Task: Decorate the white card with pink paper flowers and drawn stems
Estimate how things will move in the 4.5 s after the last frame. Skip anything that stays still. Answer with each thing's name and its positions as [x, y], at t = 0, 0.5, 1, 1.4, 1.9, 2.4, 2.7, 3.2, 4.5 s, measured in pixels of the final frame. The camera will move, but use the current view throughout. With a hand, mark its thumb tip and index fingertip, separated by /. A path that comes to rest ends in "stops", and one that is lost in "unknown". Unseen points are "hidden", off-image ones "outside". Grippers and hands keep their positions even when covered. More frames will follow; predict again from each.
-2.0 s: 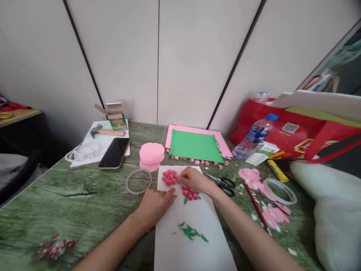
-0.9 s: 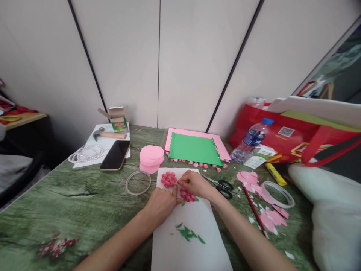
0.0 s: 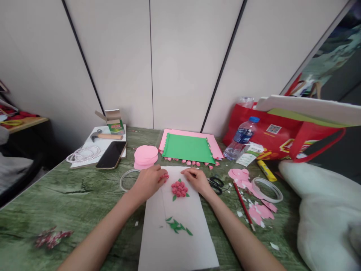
left hand: [165, 179]/[167, 177] [166, 180]/[173, 173] [167, 178]/[174, 171] [165, 179]/[174, 172] [164, 179]/[174, 171] stops
right hand: [185, 172]/[181, 174] [186, 171]/[182, 173] [186, 170]/[182, 173] [186, 170]/[182, 173] [186, 170]/[182, 172] [186, 170]/[182, 173] [186, 170]/[182, 173] [186, 168]/[181, 170] [179, 157]/[176, 157]

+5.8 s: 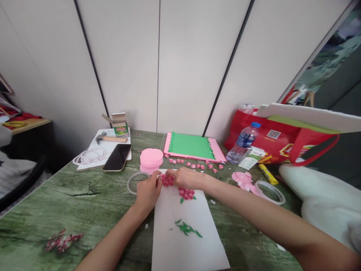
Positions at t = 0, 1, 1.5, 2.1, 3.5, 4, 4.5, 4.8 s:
small green paper leaf: hidden hidden hidden hidden hidden [183, 225] [169, 189] [160, 184]
left hand: [159, 178]/[160, 174] [163, 183]/[164, 180] [171, 196]/[181, 182] [170, 196]/[180, 182] [164, 177]/[165, 175] [184, 235]/[184, 229] [169, 191]/[167, 195] [159, 184]/[156, 188]
right hand: [177, 181]/[178, 186] [185, 179]/[186, 183] [228, 188]/[222, 190] [206, 186]/[202, 187] [213, 221]/[200, 210] [205, 242]/[199, 230] [195, 222]/[191, 220] [185, 213]/[181, 212]

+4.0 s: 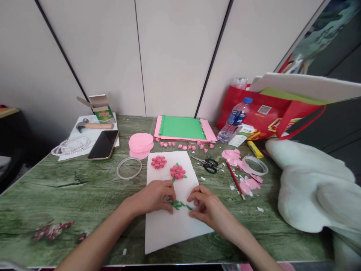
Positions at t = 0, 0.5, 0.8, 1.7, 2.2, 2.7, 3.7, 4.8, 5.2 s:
small green paper leaf: [173, 203] [158, 172] [149, 168] [153, 170] stops
small green paper leaf: [190, 208] hidden hidden hidden hidden hidden [191, 207] [181, 188] [176, 178]
left hand: [174, 211]/[174, 206] [157, 174]/[156, 178] [149, 168]/[144, 173] [153, 169]/[147, 179] [152, 171]/[148, 181] [152, 172]/[149, 181] [154, 173]/[148, 184] [181, 184]/[178, 194] [176, 176]/[174, 187]
right hand: [193, 214]/[188, 205] [184, 199]/[180, 198] [174, 192]/[171, 192] [161, 187]/[158, 183] [160, 187]/[157, 178] [159, 184]/[155, 178] [197, 211]/[195, 209] [184, 187]/[184, 190] [176, 180]/[179, 185]

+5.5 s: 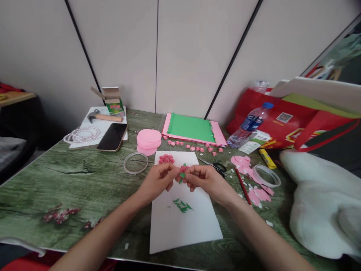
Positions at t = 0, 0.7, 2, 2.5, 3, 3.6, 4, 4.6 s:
small green paper leaf: [182, 175] [176, 158] [174, 165] hidden hidden [174, 165] stops
small green paper leaf: [189, 207] [189, 207] [189, 207] [189, 207] [189, 207] [191, 207] [190, 205] [188, 186]
left hand: [180, 170]/[178, 181] [169, 160]/[168, 162] [165, 176]/[172, 171] unknown
right hand: [183, 176]/[186, 182] [177, 160]/[178, 161] [169, 166]/[173, 159] unknown

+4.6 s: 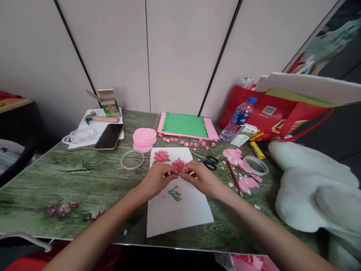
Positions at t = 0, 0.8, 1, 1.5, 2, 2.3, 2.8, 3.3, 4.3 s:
small green paper leaf: [179, 175] [180, 163] [180, 159] [177, 156] [175, 155] [176, 145] [166, 145] [170, 149] [167, 153]
left hand: [177, 177]/[179, 179] [180, 163]/[181, 171] [180, 160]/[182, 166] [175, 159]/[177, 162] [175, 158]/[175, 160] [165, 155]/[164, 155] [146, 150]/[160, 150] [149, 150]/[157, 153] [149, 154]/[158, 147]
right hand: [182, 176]/[182, 179] [182, 163]/[182, 167] [181, 160]/[181, 163] [177, 155]/[177, 159] [176, 151]/[177, 156] [174, 145]/[179, 146] [164, 143]/[168, 145] [170, 147]/[171, 150] [169, 153]/[172, 156]

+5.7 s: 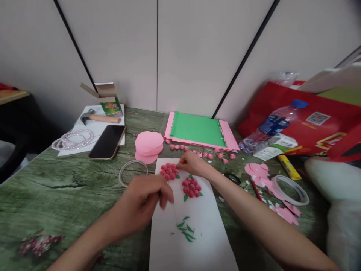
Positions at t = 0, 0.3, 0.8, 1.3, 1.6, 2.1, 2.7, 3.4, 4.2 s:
small green paper leaf: hidden hidden hidden hidden [188, 229] [189, 224] [190, 223] [184, 218] [189, 219]
right hand: [181, 166]/[188, 170] [180, 166]/[184, 172] [183, 161]/[183, 164] [195, 224]/[191, 223] [193, 231]/[188, 234] [196, 231]/[195, 236] [196, 224]/[195, 232] [186, 226]/[189, 224] [190, 216]/[191, 221]

